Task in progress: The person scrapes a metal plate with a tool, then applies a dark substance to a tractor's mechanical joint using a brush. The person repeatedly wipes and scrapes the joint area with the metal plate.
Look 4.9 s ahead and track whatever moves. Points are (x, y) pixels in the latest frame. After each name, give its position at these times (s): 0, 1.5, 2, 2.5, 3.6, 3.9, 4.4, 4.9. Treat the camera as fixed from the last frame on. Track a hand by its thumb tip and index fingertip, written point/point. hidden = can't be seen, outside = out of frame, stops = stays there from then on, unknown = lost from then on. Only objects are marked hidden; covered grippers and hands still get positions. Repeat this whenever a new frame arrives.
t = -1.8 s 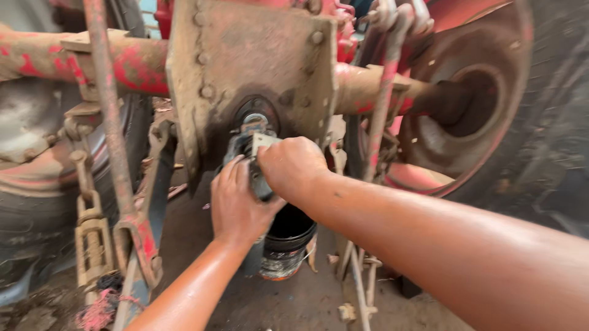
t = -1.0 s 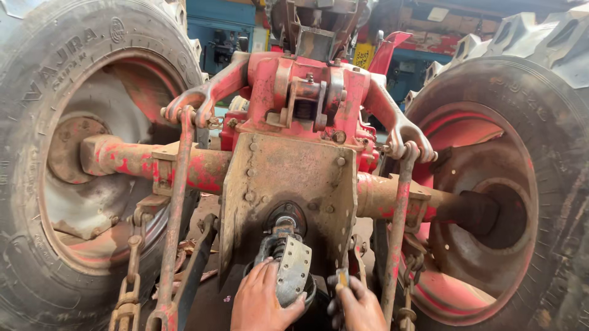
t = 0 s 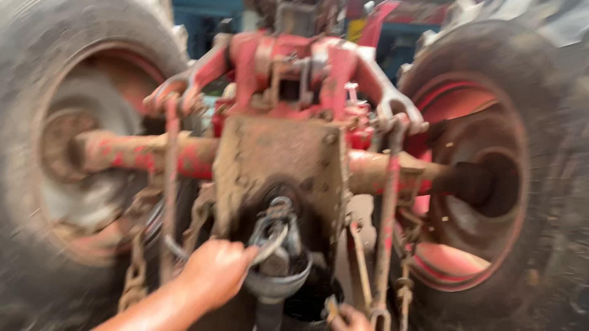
curved perforated metal plate: (261, 253) (284, 267) (283, 269) (287, 265) (283, 273) (280, 257) (280, 259) (289, 264)
small yellow scraping tool: hidden (297, 244) (284, 255) (287, 246) (286, 242) (285, 241) hidden hidden
left hand: (246, 261)/(254, 247) (291, 279)/(263, 245) (301, 292)/(266, 249) (301, 283)/(275, 243) (298, 297)/(269, 251) (301, 285)/(273, 246) (302, 282)/(277, 250) (303, 282)/(280, 250)

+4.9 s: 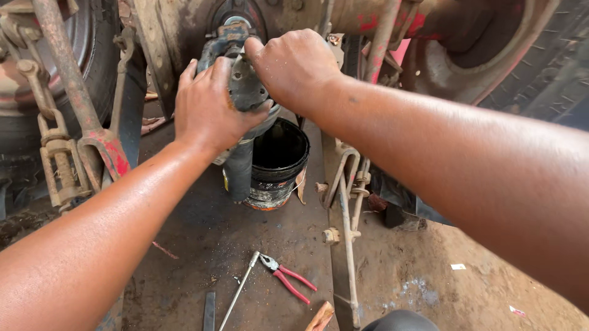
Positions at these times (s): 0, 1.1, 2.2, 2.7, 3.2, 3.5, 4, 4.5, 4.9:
curved perforated metal plate: (246, 86) (237, 78) (232, 80) (235, 85) (232, 82) (231, 82) (238, 84) (233, 76) (230, 76)
left hand: (266, 110)/(231, 67) (262, 110)/(226, 61) (262, 111)/(221, 64) (262, 111)/(227, 68) (258, 114)/(221, 59) (261, 109)/(219, 63) (258, 111)/(220, 64) (258, 115)/(219, 59) (259, 110)/(219, 64)
right hand: (271, 73)/(269, 59) (248, 64)/(257, 59) (259, 84)/(264, 77) (259, 73)/(265, 70) (243, 66)/(252, 64) (254, 70)/(256, 61) (258, 71)/(259, 62) (240, 65)/(250, 67) (251, 79)/(254, 69)

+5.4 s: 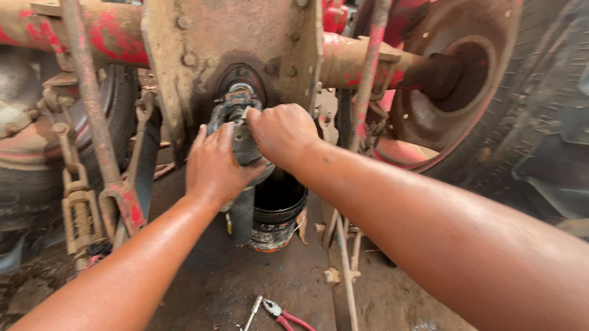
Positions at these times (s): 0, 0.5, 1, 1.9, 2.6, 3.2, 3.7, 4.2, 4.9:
curved perforated metal plate: (244, 143) (247, 145) (242, 137) (244, 133) (249, 134) (252, 171) (240, 176) (248, 154) (254, 148)
small yellow scraping tool: hidden hidden hidden (249, 120) (259, 113) hidden hidden hidden (262, 121)
left hand: (266, 163)/(234, 126) (266, 163)/(230, 124) (266, 161)/(231, 125) (267, 160)/(235, 125) (270, 161)/(239, 123) (241, 170)/(272, 175) (239, 187)/(251, 195) (252, 180)/(228, 123) (268, 169)/(235, 125)
right hand: (263, 134)/(265, 125) (262, 131)/(263, 124) (253, 124)/(263, 125) (255, 125)/(267, 130) (261, 118)/(269, 120) (299, 186)/(297, 186) (300, 202)/(298, 198) (297, 178)/(297, 171) (267, 123)/(278, 124)

